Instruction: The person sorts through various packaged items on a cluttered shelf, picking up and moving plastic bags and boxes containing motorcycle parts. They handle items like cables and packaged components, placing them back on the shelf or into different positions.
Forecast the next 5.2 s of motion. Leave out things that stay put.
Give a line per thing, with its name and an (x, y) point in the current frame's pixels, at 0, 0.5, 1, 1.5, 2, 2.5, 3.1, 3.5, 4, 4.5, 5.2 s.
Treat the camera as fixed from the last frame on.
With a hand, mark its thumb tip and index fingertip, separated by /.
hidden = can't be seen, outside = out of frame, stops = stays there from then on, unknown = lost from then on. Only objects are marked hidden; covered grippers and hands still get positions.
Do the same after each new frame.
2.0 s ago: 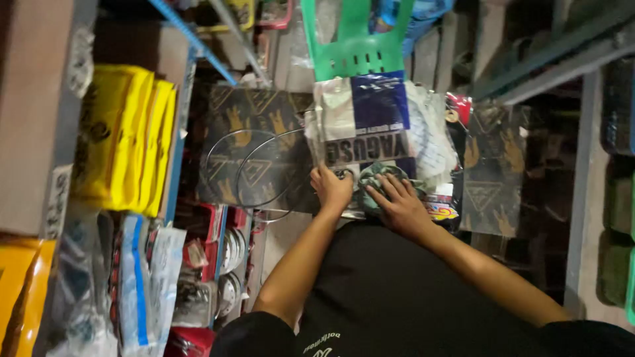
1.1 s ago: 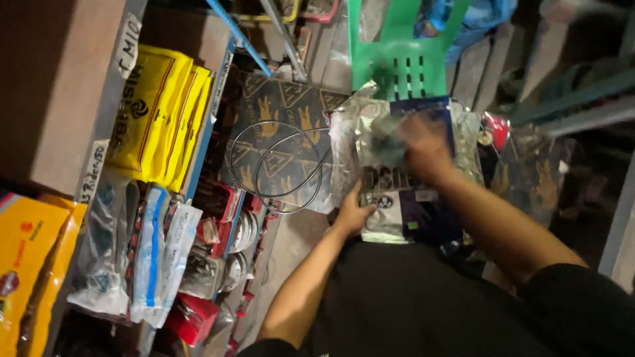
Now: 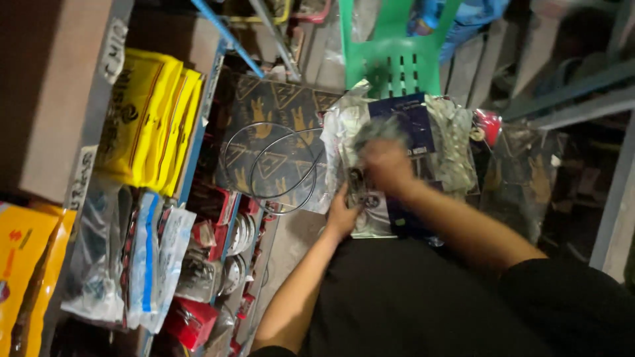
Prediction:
blue and silver Yaguso cable packet: (390, 167) (391, 168) (398, 162) (405, 160) (427, 178) (412, 158) (415, 157) (390, 176) (412, 171) (401, 167) (401, 162)
pale blue-green cleaning rag: (382, 139) (428, 126) (375, 187) (431, 187) (438, 109) (394, 134) (409, 141) (400, 169) (393, 180) (459, 129) (383, 159)
left hand: (361, 208)/(352, 181) (360, 226)/(359, 216) (348, 184)/(366, 188) (379, 205)/(372, 197) (385, 223)/(386, 211) (380, 205)/(378, 194) (374, 197)/(371, 181) (390, 133)/(407, 122) (366, 199)/(347, 192) (383, 156)/(374, 136) (385, 208)/(383, 208)
right hand: (367, 154)/(365, 154) (411, 148)/(415, 129) (368, 221)/(360, 205) (412, 207)/(414, 192) (429, 126)/(430, 108) (397, 155)/(385, 145) (398, 163)/(396, 150) (396, 203)/(387, 192) (389, 208)/(381, 196) (445, 148)/(443, 135) (390, 171)/(386, 167)

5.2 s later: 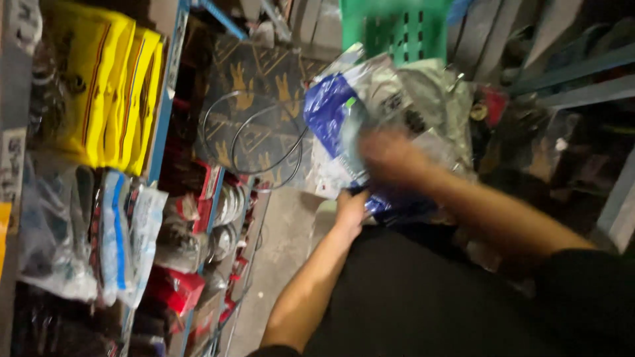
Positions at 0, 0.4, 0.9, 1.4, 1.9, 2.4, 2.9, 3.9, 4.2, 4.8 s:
blue and silver Yaguso cable packet: (382, 139) (379, 94) (395, 133) (388, 133) (388, 128) (381, 134) (373, 142) (382, 149) (409, 118) (409, 127)
pale blue-green cleaning rag: (359, 139) (433, 100) (396, 129) (438, 65) (321, 115) (382, 97) (458, 112) (446, 126) (602, 77) (353, 172)
left hand: (367, 189)/(367, 190) (360, 176)/(357, 153) (379, 197)/(382, 189) (338, 181)/(310, 178) (333, 198)/(334, 181) (336, 190)/(331, 183) (327, 190)/(311, 178) (345, 200)/(352, 189) (334, 207)/(331, 174) (348, 188)/(350, 179)
right hand: (368, 151)/(362, 148) (439, 110)/(428, 90) (392, 155)/(383, 135) (408, 95)/(418, 80) (338, 136)/(329, 131) (377, 118)/(373, 109) (445, 131)/(449, 118) (458, 152)/(452, 131) (589, 121)/(622, 81) (357, 198)/(353, 183)

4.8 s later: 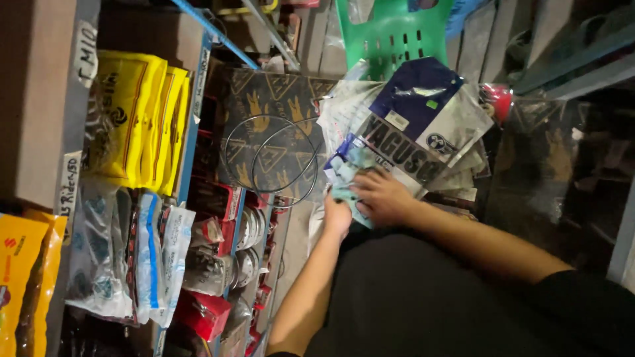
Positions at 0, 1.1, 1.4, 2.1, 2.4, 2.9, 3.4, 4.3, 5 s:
blue and silver Yaguso cable packet: (407, 137) (406, 146) (408, 146) (392, 150) (393, 146) (392, 142) (400, 133) (404, 137) (407, 147)
pale blue-green cleaning rag: (352, 178) (385, 109) (367, 136) (398, 86) (346, 177) (448, 112) (363, 189) (330, 165) (397, 141)
left hand: (349, 196)/(351, 187) (324, 187)/(341, 184) (343, 188)/(348, 186) (334, 184)/(340, 187) (347, 192)/(341, 186) (353, 181)/(349, 177) (341, 183)/(355, 182) (360, 203)/(357, 196) (364, 194)/(359, 192)
right hand: (356, 205)/(352, 189) (381, 123)/(386, 122) (368, 142)/(368, 133) (395, 96)/(402, 84) (351, 202)/(342, 184) (443, 129)/(447, 106) (378, 214)/(365, 207) (337, 186)/(329, 176) (409, 133)/(415, 122)

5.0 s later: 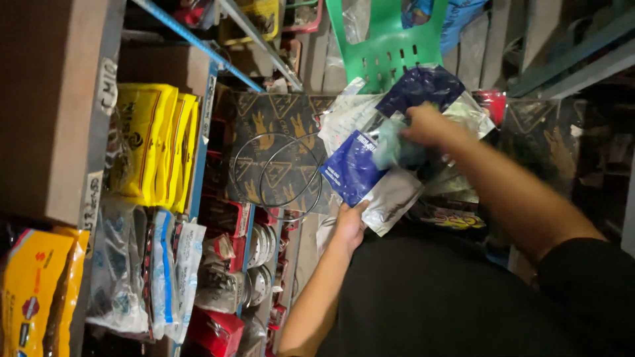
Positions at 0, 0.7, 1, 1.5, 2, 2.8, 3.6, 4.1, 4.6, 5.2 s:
pale blue-green cleaning rag: (395, 144) (383, 130) (402, 112) (404, 100) (362, 148) (346, 173) (382, 155) (381, 170) (433, 129) (419, 150)
right hand: (405, 135)/(410, 124) (382, 129)/(373, 129) (392, 124)/(400, 105) (390, 113)/(396, 94) (348, 164)/(342, 160) (341, 186)/(337, 187) (369, 161)/(377, 164) (370, 174)/(378, 179) (424, 148)/(422, 128) (415, 156)/(421, 149)

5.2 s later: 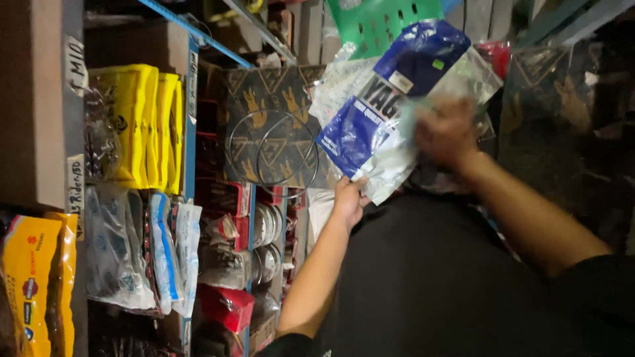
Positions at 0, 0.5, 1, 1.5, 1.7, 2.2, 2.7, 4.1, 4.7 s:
pale blue-green cleaning rag: (419, 121) (387, 156) (462, 80) (379, 151) (430, 65) (343, 160) (425, 59) (408, 92) (405, 96)
left hand: (364, 178)/(362, 171) (374, 177)/(373, 176) (379, 175)/(375, 181) (378, 178)/(374, 182) (373, 179)/(376, 178) (373, 181)/(368, 187) (373, 182)/(368, 190) (375, 177)/(368, 182) (374, 177)/(371, 184)
right hand: (414, 128)/(421, 120) (381, 160)/(375, 150) (452, 92)/(455, 70) (378, 162)/(366, 150) (414, 74)/(419, 55) (342, 168)/(330, 152) (423, 70)/(425, 42) (411, 98)/(408, 80) (407, 103)/(403, 86)

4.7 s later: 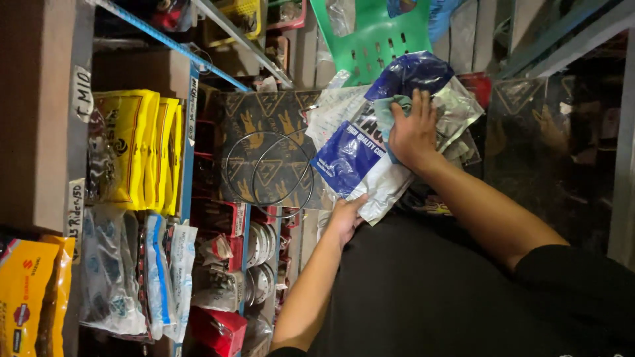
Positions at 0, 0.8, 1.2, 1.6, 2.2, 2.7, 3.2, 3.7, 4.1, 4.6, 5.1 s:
blue and silver Yaguso cable packet: (395, 137) (394, 139) (396, 133) (396, 138) (395, 138) (394, 125) (396, 133) (395, 149) (394, 144) (396, 147) (397, 151)
pale blue-green cleaning rag: (395, 114) (390, 120) (363, 170) (383, 114) (399, 83) (384, 147) (376, 155) (419, 86) (370, 112) (373, 119) (373, 126)
left hand: (367, 193)/(364, 199) (369, 194)/(363, 201) (367, 194)/(363, 199) (369, 194)/(364, 199) (366, 195)/(366, 199) (352, 187)/(358, 187) (357, 182)/(361, 180) (366, 194)/(361, 196) (371, 191)/(363, 194) (370, 197)/(362, 202) (355, 198)/(353, 202)
right hand: (397, 121)/(393, 105) (391, 129)/(387, 114) (368, 170)/(360, 163) (374, 125)/(370, 118) (394, 95)/(388, 85) (396, 149)/(389, 142) (380, 164)/(372, 151) (416, 92)/(414, 72) (377, 125)/(366, 112) (378, 128)/(367, 116) (375, 138)/(367, 124)

